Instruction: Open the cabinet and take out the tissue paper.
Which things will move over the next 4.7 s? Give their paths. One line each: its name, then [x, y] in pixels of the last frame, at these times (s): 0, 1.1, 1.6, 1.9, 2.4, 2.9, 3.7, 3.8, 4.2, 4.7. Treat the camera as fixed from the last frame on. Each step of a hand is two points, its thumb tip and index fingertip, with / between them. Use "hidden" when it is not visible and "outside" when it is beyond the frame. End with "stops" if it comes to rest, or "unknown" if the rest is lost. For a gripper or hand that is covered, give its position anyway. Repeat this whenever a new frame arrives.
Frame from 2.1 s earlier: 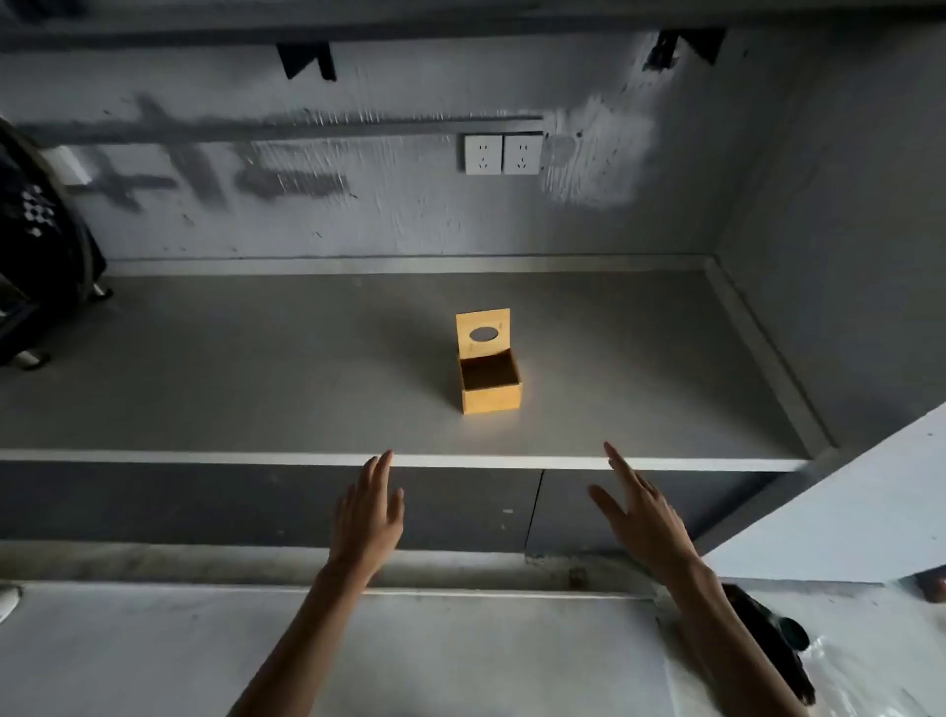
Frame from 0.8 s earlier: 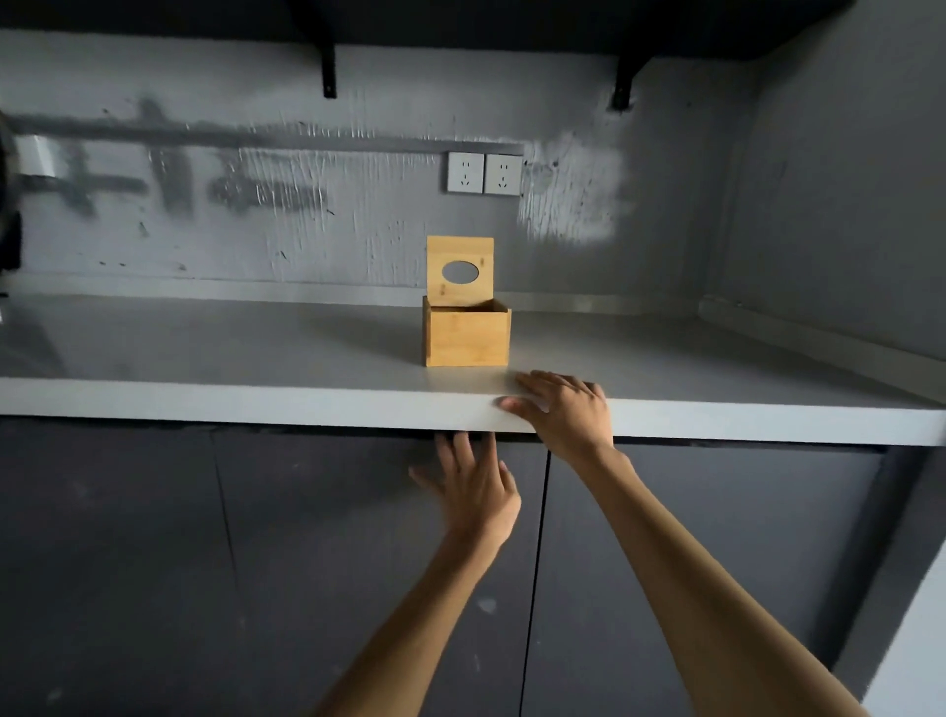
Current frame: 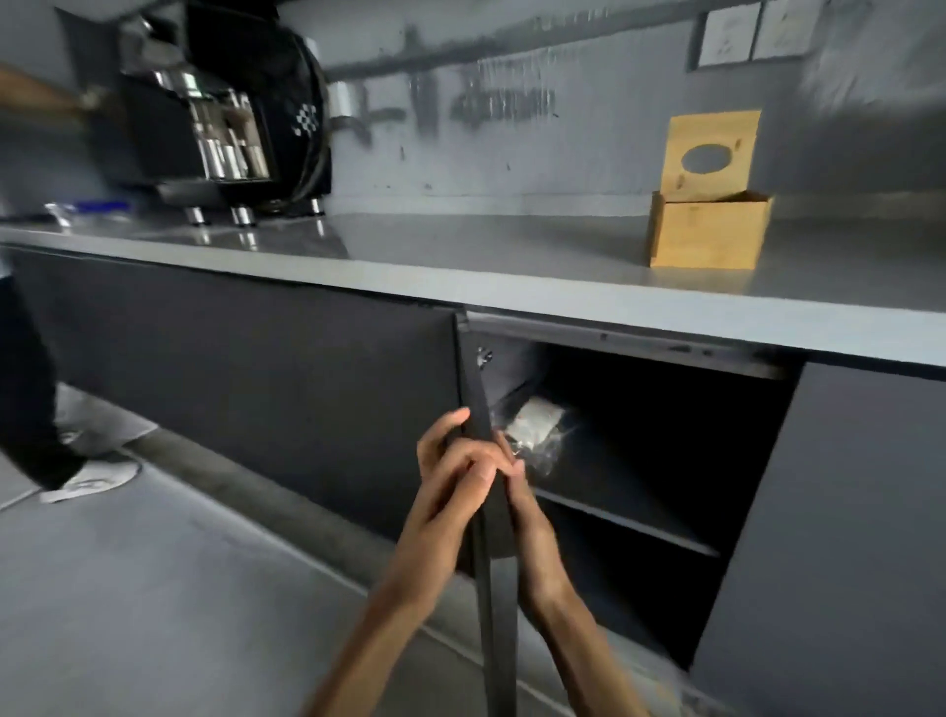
dark gray cabinet door: [492, 554] [306, 521] [316, 521] [319, 512] [312, 505] [323, 534] [518, 542] [531, 542] [575, 507] [535, 463]
clear plastic bag: [535, 433] [535, 433] [535, 433] [522, 432] [527, 433] [561, 475] [766, 548] [804, 576] outside [882, 670]
white tissue stack: [534, 421] [534, 421] [534, 421] [525, 416] [524, 419] [569, 455] [790, 504] [824, 525] outside [941, 645]
left hand: [495, 468]/[517, 474] [382, 383]/[334, 367] [422, 375]/[374, 341] [420, 371]/[374, 340] [417, 370]/[373, 342] [390, 397]/[373, 363] [511, 388]/[483, 389] [529, 385]/[500, 383] [581, 356]/[539, 368] [630, 333]/[572, 355]
right hand: [502, 464]/[474, 442] [488, 557]/[467, 548] [554, 401]/[562, 429] [534, 406]/[546, 429] [534, 416]/[548, 426] [570, 458]/[574, 471] [787, 536]/[781, 519] [829, 562]/[833, 535] outside [896, 657]/[941, 662]

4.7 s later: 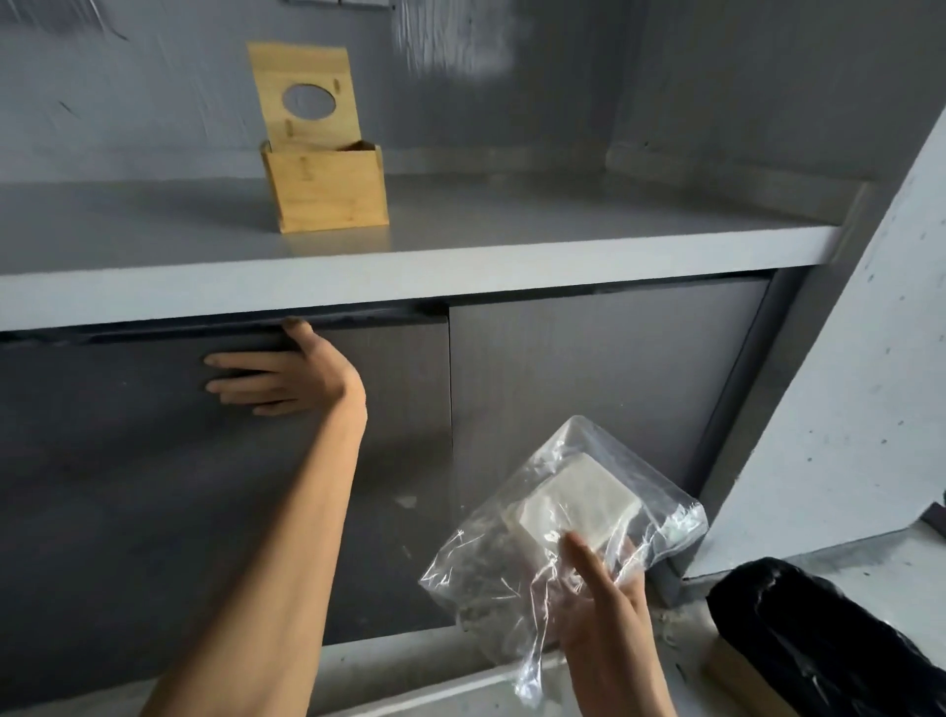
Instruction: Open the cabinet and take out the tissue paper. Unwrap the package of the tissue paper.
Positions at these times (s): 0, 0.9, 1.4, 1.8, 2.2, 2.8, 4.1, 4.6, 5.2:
dark gray cabinet door: [229, 503] [37, 484] [37, 484] [37, 484] [37, 484] hidden hidden hidden hidden
clear plastic bag: [554, 544] hidden hidden hidden outside [510, 140] [496, 124] [491, 145] [480, 169]
white tissue stack: [576, 510] hidden hidden hidden outside [533, 122] [531, 122] [531, 122] [518, 197]

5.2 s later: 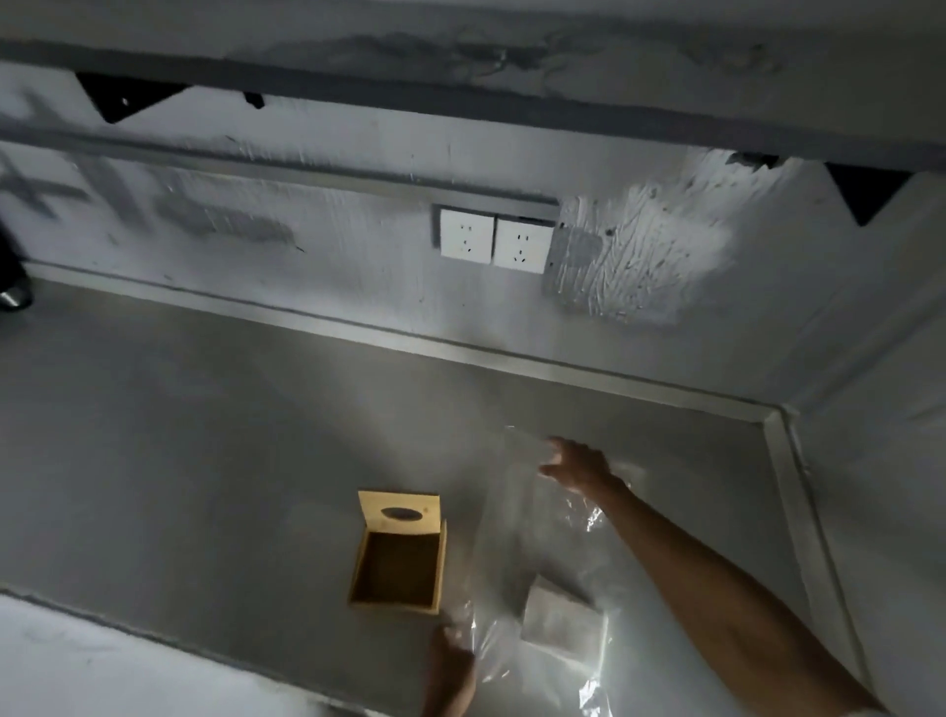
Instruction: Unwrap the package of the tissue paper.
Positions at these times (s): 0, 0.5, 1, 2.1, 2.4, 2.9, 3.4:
clear plastic bag: [544, 569] [559, 589] [560, 576] [525, 542] [537, 534] [581, 509] [575, 550]
white tissue stack: [563, 624] [562, 626] [586, 640] [586, 627] [586, 623] [565, 610] [533, 638]
left hand: [458, 650]/[453, 630] [502, 523]/[486, 492] [481, 551]/[466, 530] [519, 461]/[515, 461] [529, 439]/[525, 445] [525, 380]/[524, 370] [554, 471]/[559, 434]
right hand: [541, 468]/[547, 444] [615, 602]/[615, 627] [625, 598]/[634, 624] [522, 518]/[522, 500] [550, 501]/[539, 477] [584, 611]/[582, 610] [556, 629]/[553, 622]

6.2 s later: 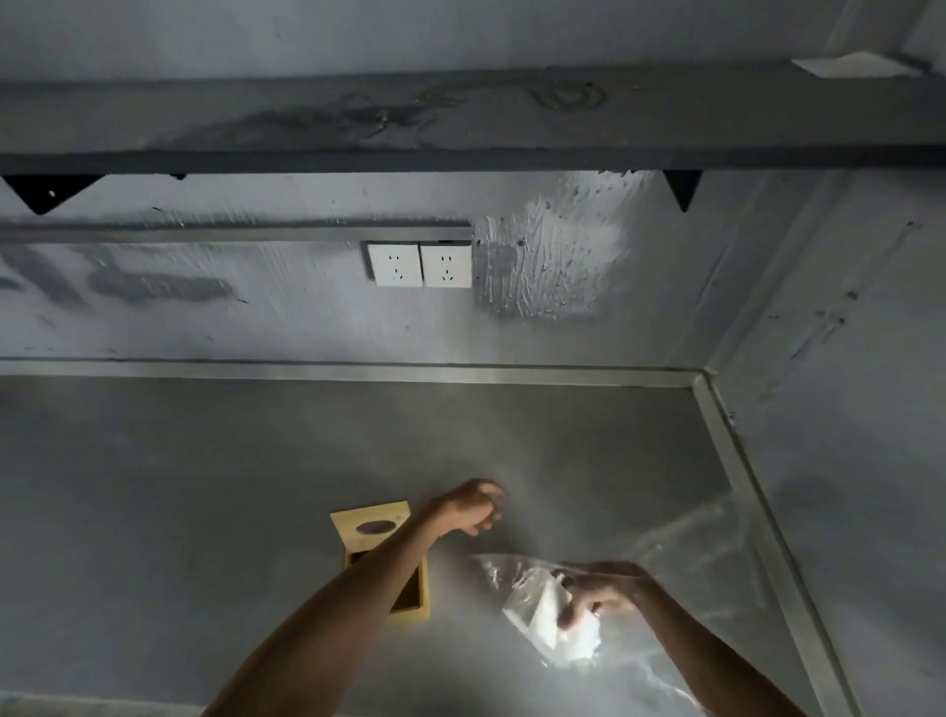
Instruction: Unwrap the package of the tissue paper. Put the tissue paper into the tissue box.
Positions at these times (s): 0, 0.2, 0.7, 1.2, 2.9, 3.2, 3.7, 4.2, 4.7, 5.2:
clear plastic bag: [606, 599] [635, 616] [618, 561] [493, 549] hidden [227, 551] stops
white tissue stack: [551, 616] [596, 612] [556, 553] [368, 546] [385, 546] [426, 512] [537, 508] [552, 538] [542, 573] [544, 594]
left hand: [484, 506]/[507, 501] [529, 500]/[542, 526] [526, 519]/[522, 543] [338, 533]/[337, 546] unknown
right hand: [563, 630]/[556, 592] [609, 624]/[582, 588] [559, 549]/[537, 543] [350, 533]/[354, 530] [379, 531]/[385, 527] [416, 497]/[421, 481] [540, 476]/[530, 472] [567, 542]/[570, 531] [557, 564]/[575, 559] [571, 627]/[578, 588]

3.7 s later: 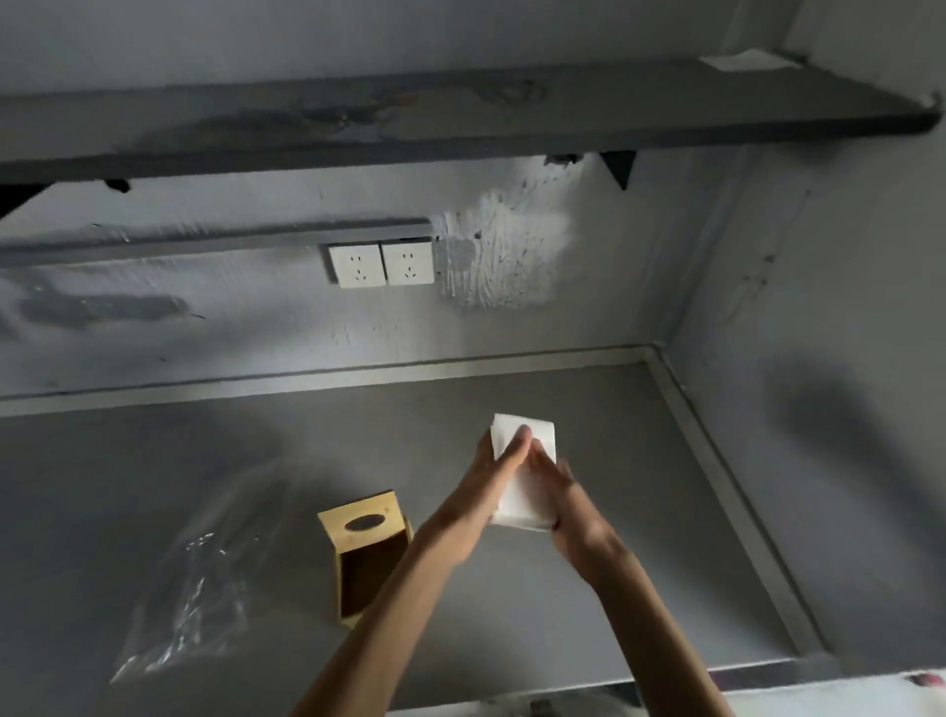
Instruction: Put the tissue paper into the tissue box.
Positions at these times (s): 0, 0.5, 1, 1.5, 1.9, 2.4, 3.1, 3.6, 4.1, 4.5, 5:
white tissue stack: [523, 472] [536, 509] [531, 547] [534, 566] [536, 572] [535, 639] [519, 639] [468, 562] [379, 571] [380, 580] [378, 586]
left hand: [536, 431]/[528, 428] [503, 450]/[498, 477] [518, 545]/[517, 547] [511, 588]/[499, 555] [511, 588]/[507, 543] [503, 664]/[515, 618] [509, 674]/[506, 624] [332, 602]/[326, 602] [334, 620]/[342, 586] [345, 621]/[344, 588] [344, 621]/[341, 585]
right hand: [523, 441]/[512, 442] [551, 509]/[553, 501] [543, 535]/[559, 529] [563, 592]/[565, 553] [563, 597]/[567, 567] [562, 661]/[548, 615] [536, 713]/[515, 627] [455, 571]/[469, 538] [372, 563]/[351, 541] [361, 566]/[358, 550] [352, 581]/[357, 565]

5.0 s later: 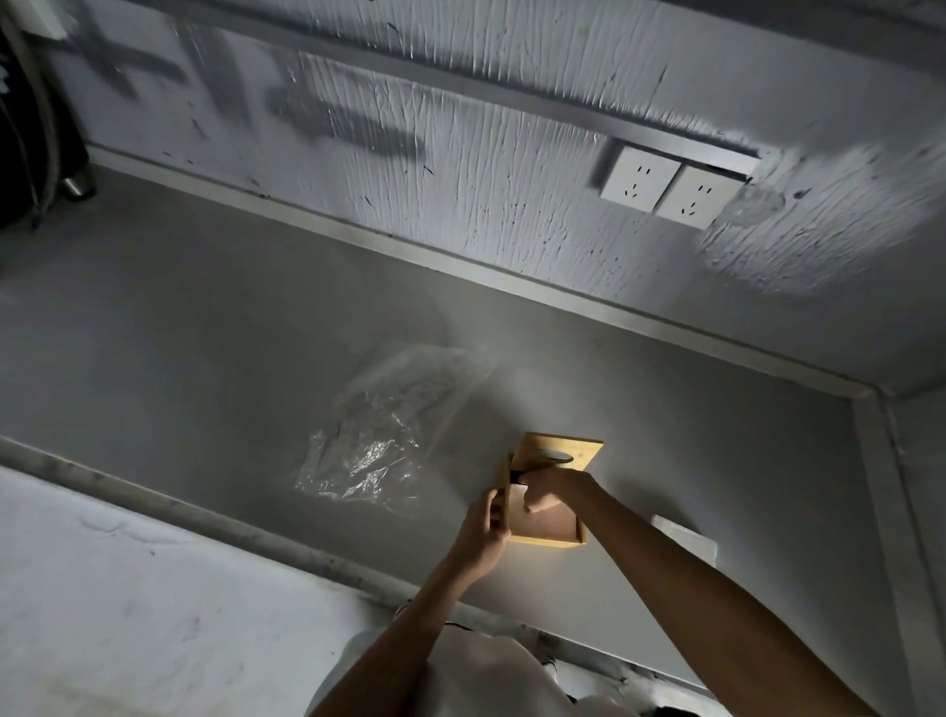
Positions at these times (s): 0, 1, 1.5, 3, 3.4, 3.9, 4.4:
white tissue stack: [686, 541] [686, 541] [678, 549] [671, 583] [756, 518] [543, 500] [543, 508]
left hand: [504, 533]/[500, 496] [563, 543]/[568, 499] [656, 534]/[659, 547] [667, 592]/[668, 542] [535, 505]/[536, 491] [512, 530]/[519, 494] [509, 537]/[507, 484]
right hand: [530, 505]/[525, 487] [579, 515]/[562, 497] [719, 572]/[717, 574] [693, 607]/[692, 578] [771, 528]/[781, 518] [550, 491]/[529, 460] [546, 495]/[528, 478]

